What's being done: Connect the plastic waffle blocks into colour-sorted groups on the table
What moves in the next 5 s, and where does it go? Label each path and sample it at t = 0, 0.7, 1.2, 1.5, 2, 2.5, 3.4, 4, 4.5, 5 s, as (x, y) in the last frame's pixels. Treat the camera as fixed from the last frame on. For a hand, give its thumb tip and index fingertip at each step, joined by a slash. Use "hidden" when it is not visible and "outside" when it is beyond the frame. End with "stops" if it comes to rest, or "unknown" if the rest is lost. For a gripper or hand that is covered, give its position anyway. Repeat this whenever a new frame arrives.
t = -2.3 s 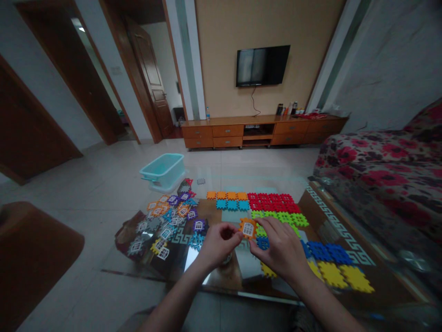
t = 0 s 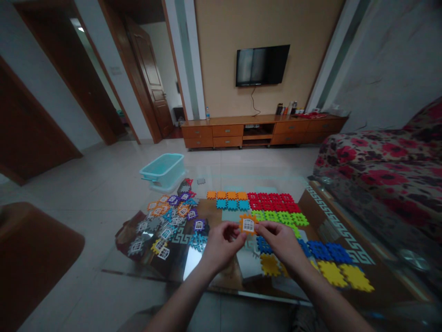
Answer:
orange waffle block stack with white window: (248, 225) (246, 227) (246, 226) (244, 218) stops
left hand: (245, 235)/(242, 229) (238, 237)/(241, 230) (239, 235)/(241, 230) (238, 226)/(239, 223) (238, 221)/(238, 222) stops
right hand: (254, 224)/(251, 229) (252, 226)/(249, 231) (252, 226)/(249, 229) (261, 219)/(257, 224) (267, 214)/(265, 222) (268, 214)/(267, 223) (267, 215)/(264, 223) (267, 216)/(262, 222) stops

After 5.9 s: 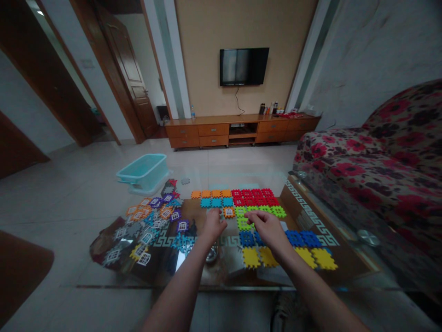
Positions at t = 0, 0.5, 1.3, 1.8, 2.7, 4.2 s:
orange waffle block with white window: (166, 212) (166, 212) (165, 213) (165, 213) (165, 212) (224, 236)
left hand: (222, 221)/(222, 215) (209, 223)/(211, 216) (174, 224)/(172, 217) (175, 225)/(172, 219) (174, 219)/(171, 221) (226, 249)/(229, 240)
right hand: (248, 214)/(244, 218) (248, 222)/(245, 226) (249, 235)/(244, 236) (246, 233)/(242, 233) (244, 235)/(239, 235) (227, 240)/(225, 234)

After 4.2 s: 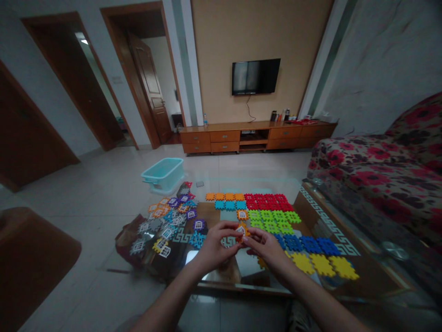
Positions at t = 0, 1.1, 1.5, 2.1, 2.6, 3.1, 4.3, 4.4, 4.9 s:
orange waffle block with white window: (242, 232) (250, 231) (249, 231) (251, 233) (250, 234) (244, 233) (246, 237) (246, 238) (242, 239)
orange waffle block with white window: (159, 212) (160, 212) (160, 212) (217, 215) (233, 229) (233, 229) (242, 235) (242, 236) (240, 239)
left hand: (243, 246)/(245, 238) (173, 217)/(164, 213) (171, 214)/(163, 211) (213, 219)/(218, 212) (233, 227)/(231, 224) (233, 228)/(229, 220) (247, 250)/(244, 226) (248, 252)/(245, 229) (240, 249)/(240, 229)
right hand: (243, 237)/(240, 233) (250, 230)/(249, 232) (250, 231)/(249, 232) (251, 231)/(250, 233) (252, 231)/(250, 232) (247, 232)/(244, 230) (249, 236)/(244, 232) (248, 237)/(244, 234) (243, 238)/(239, 236)

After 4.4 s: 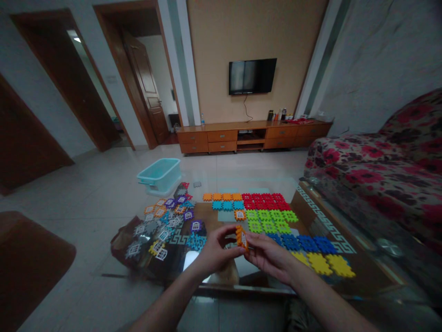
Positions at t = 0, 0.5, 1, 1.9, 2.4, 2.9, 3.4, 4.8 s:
orange waffle block with white window: (243, 239) (239, 240) (240, 239) (239, 240) (238, 237) (234, 231) stops
orange waffle block with white window: (239, 237) (237, 240) (238, 239) (238, 240) (236, 237) (231, 231) (233, 231) (236, 234)
left hand: (245, 253)/(242, 229) (237, 250)/(238, 230) (242, 249)/(240, 230) (241, 253)/(240, 233) (244, 248)/(237, 228) (236, 239)/(230, 223) (237, 239)/(232, 224) (234, 232)/(236, 239)
right hand: (246, 238)/(242, 235) (240, 238)/(236, 237) (240, 242)/(236, 237) (240, 243)/(236, 240) (242, 234)/(236, 236) (238, 246)/(236, 237) (240, 244)/(239, 236) (247, 238)/(245, 230)

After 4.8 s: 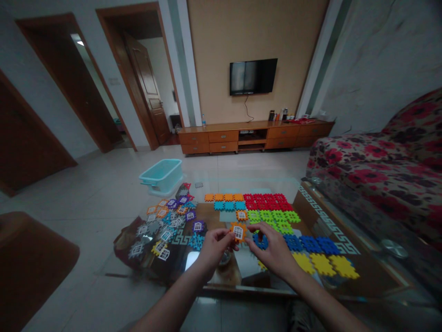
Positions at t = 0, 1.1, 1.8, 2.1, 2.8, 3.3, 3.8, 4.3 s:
orange waffle block with white window: (238, 232) (242, 236) (243, 236) (243, 237) (242, 236) (233, 220) (229, 215) (229, 216)
orange waffle block with white window: (238, 234) (242, 237) (243, 238) (243, 239) (241, 238) (233, 223) (229, 218) (229, 218)
left hand: (235, 233)/(237, 239) (241, 236)/(242, 239) (236, 244)/(238, 239) (236, 247)/(239, 242) (235, 245)/(237, 242) (228, 229)/(228, 228) (224, 221)/(224, 221) (224, 221)/(225, 221)
right hand: (249, 239)/(247, 230) (249, 231)/(247, 238) (250, 233)/(248, 238) (250, 233)/(247, 238) (250, 231)/(247, 238) (251, 227)/(247, 232) stops

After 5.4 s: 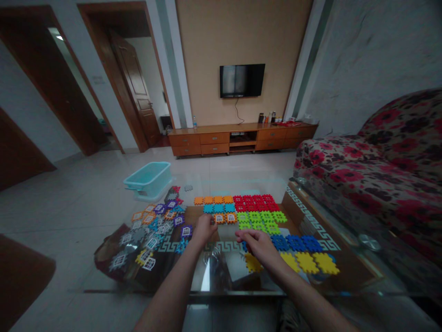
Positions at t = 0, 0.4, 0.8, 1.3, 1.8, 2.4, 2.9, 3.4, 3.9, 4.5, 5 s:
left hand: (215, 224)/(215, 223) (214, 223)/(214, 223) (214, 224)/(215, 223) (215, 224)/(215, 223) (215, 224)/(215, 223) (215, 223)/(215, 222) (215, 223)/(214, 222) (215, 224)/(215, 222) (215, 224)/(215, 221) (208, 223)/(207, 218) (171, 222)/(167, 218)

